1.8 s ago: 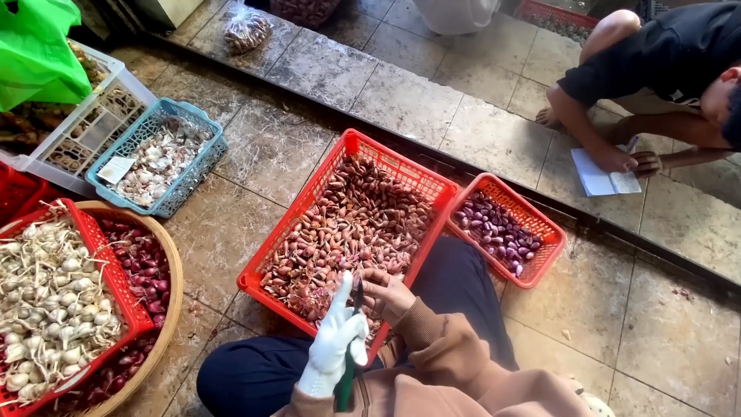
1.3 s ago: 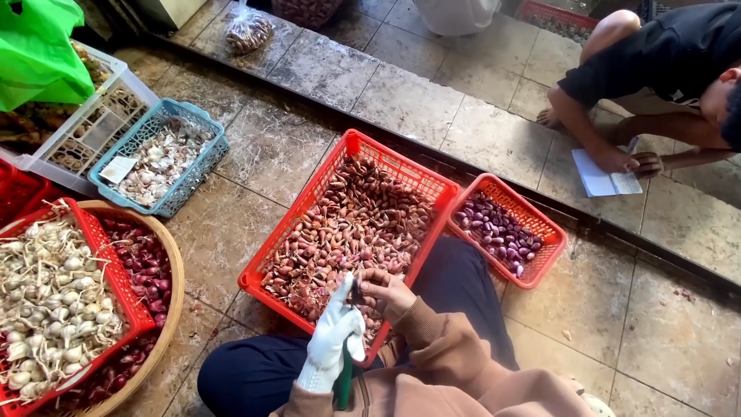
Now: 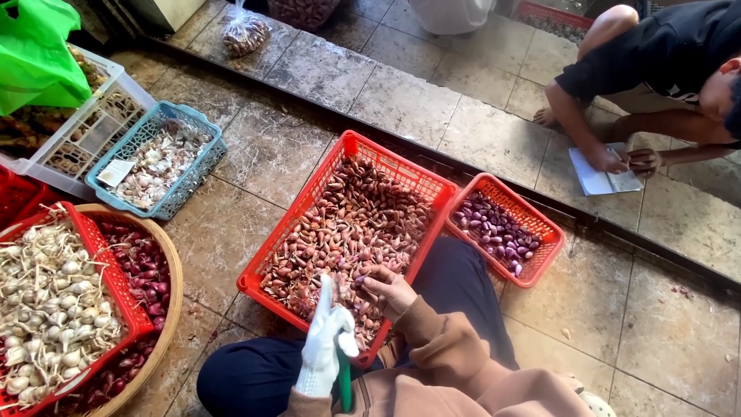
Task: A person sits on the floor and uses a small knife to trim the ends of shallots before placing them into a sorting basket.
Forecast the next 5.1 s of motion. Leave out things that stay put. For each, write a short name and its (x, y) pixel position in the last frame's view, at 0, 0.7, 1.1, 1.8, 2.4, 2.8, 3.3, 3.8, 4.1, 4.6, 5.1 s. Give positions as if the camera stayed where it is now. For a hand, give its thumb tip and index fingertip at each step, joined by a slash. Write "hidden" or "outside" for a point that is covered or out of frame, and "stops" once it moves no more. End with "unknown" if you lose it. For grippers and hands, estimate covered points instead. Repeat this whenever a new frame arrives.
green-handled knife: (340, 344) (342, 344) (348, 344) (351, 346) (341, 340) (325, 343) (320, 346) (321, 345) (326, 343) (342, 351) (343, 349)
shallot: (360, 280) (353, 286) (357, 285) (361, 287) (391, 270) hidden hidden hidden hidden hidden hidden
shallot: hidden hidden hidden hidden hidden hidden hidden hidden (367, 259) (351, 291) (355, 287)
left hand: (346, 316)/(326, 275) (346, 309)/(336, 275) (353, 311)/(343, 275) (358, 314)/(352, 279) (342, 307)/(322, 279) (320, 314)/(328, 293) (326, 315)/(322, 297) (322, 312)/(320, 293) (313, 307)/(313, 285) (352, 322)/(346, 284) (354, 326)/(346, 280)
right hand: (368, 282)/(366, 269) (362, 288)/(362, 278) (363, 286)/(363, 276) (363, 293)/(360, 282) (395, 274)/(394, 263) (483, 234)/(495, 224) (370, 236)/(367, 223) (371, 260)/(364, 225) (361, 263)/(366, 255) (357, 295)/(355, 287) (360, 291)/(360, 283)

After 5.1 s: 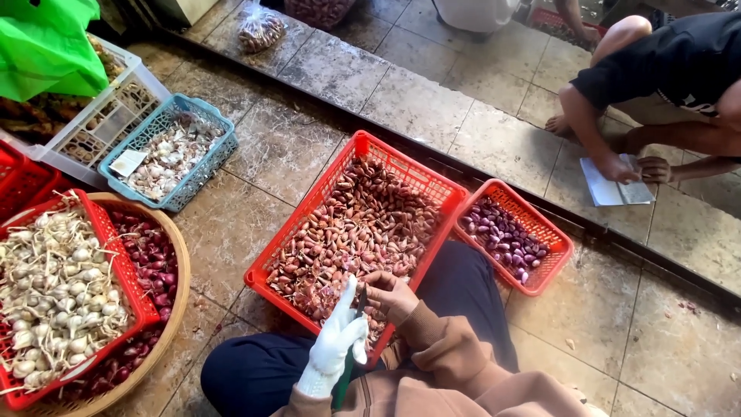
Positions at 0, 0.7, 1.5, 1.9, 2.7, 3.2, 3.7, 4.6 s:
green-handled knife: (350, 347) (352, 345) (356, 344) (358, 348) (350, 346) (350, 345) (347, 347) (350, 332)
left hand: (362, 325)/(354, 279) (356, 309)/(358, 289) (368, 323)/(357, 278) (370, 324)/(358, 277) (362, 321)/(354, 273) (363, 319)/(353, 271) (361, 324)/(355, 273) (364, 317)/(356, 280)

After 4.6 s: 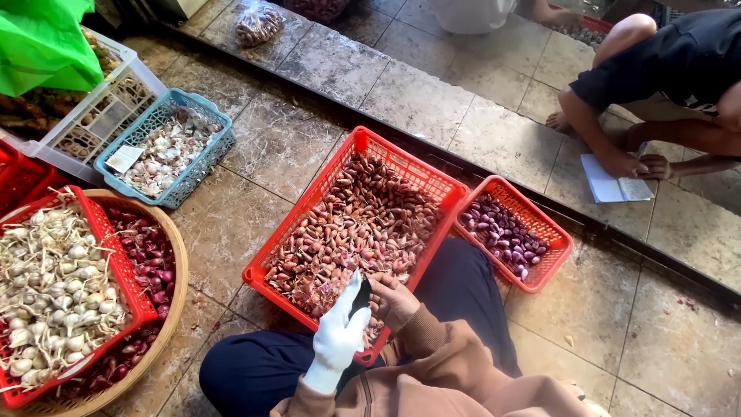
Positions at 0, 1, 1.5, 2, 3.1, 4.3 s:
green-handled knife: (351, 330) (351, 345) (352, 343) (345, 337) (346, 347) (345, 346)
shallot: (369, 281) (366, 281) (369, 279) (366, 287) (366, 286) (424, 244)
left hand: (365, 315)/(357, 278) (363, 322)/(358, 275) (366, 325)/(356, 273) (348, 306)/(340, 269) (359, 325)/(349, 271) (349, 314)/(341, 274)
right hand: (372, 282)/(369, 281) (373, 282)/(369, 275) (374, 280)/(370, 274) (375, 284)/(368, 278) (372, 291)/(362, 275) (430, 247)/(426, 237)

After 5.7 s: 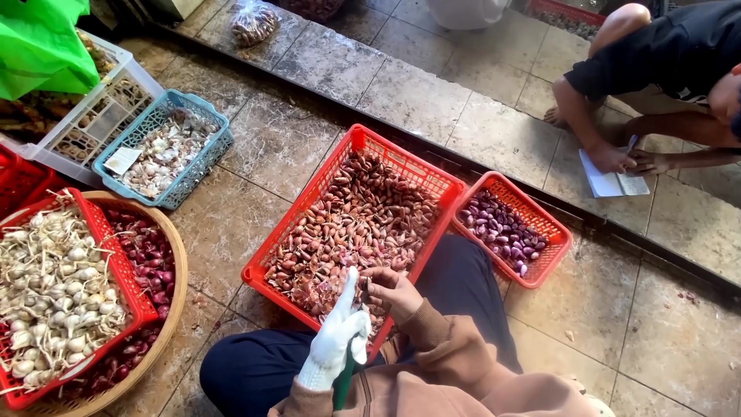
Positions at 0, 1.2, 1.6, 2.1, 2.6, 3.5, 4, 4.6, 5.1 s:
left hand: (364, 320)/(354, 269) (360, 318)/(353, 277) (358, 309)/(353, 276) (363, 312)/(357, 275) (359, 310)/(354, 276) (358, 313)/(357, 276) (358, 313)/(355, 276) (363, 315)/(356, 274) (350, 309)/(339, 269)

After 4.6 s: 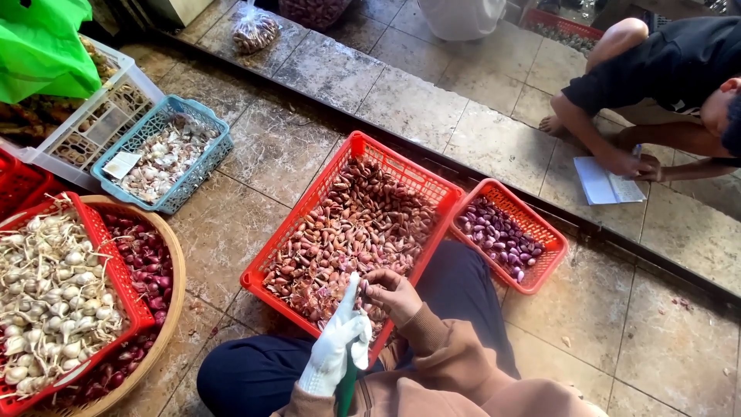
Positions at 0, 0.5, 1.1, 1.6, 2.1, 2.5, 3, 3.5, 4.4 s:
shallot: (364, 284) (363, 287) (363, 287) (363, 285) (371, 287) (366, 284) (368, 283) (377, 278) (390, 283)
left hand: (363, 318)/(356, 277) (350, 312)/(340, 272) (353, 321)/(355, 279) (355, 316)/(353, 277) (364, 324)/(363, 282) (362, 322)/(355, 275) (366, 323)/(361, 277) (351, 309)/(345, 275) (360, 311)/(365, 281)
right hand: (370, 290)/(368, 277) (371, 290)/(364, 278) (371, 296)/(368, 274) (370, 291)/(370, 279) (373, 289)/(372, 277) (372, 289)/(369, 276) (375, 286)/(373, 276) (385, 281)/(385, 272) (395, 287)/(393, 266)

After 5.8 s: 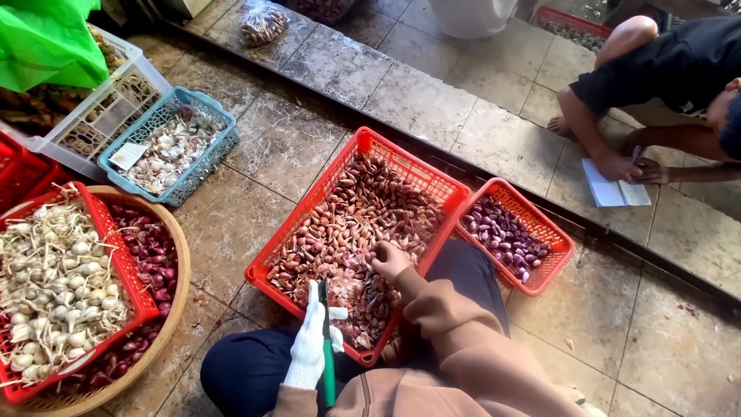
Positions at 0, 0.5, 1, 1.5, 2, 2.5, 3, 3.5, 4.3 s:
green-handled knife: (326, 342) (352, 338) (343, 341) (350, 346) (348, 342) (351, 338) (352, 339) (351, 339) (356, 337)
shallot: (372, 256) (373, 283) (371, 290) (363, 282) (368, 284) (368, 282) (365, 284) (362, 285) (371, 281)
left hand: (318, 305)/(311, 282) (364, 320)/(359, 282) (351, 309)/(347, 278) (364, 317)/(355, 278) (359, 313)/(349, 277) (364, 313)/(356, 277) (362, 310)/(357, 277) (356, 301)/(357, 281) (369, 311)/(361, 276)
right hand: (375, 262)/(372, 252) (371, 284)/(373, 284) (369, 293)/(363, 283) (369, 284)/(373, 279) (373, 292)/(365, 272) (368, 284)/(368, 277) (365, 288)/(366, 282) (364, 287)/(362, 283) (373, 286)/(374, 278)

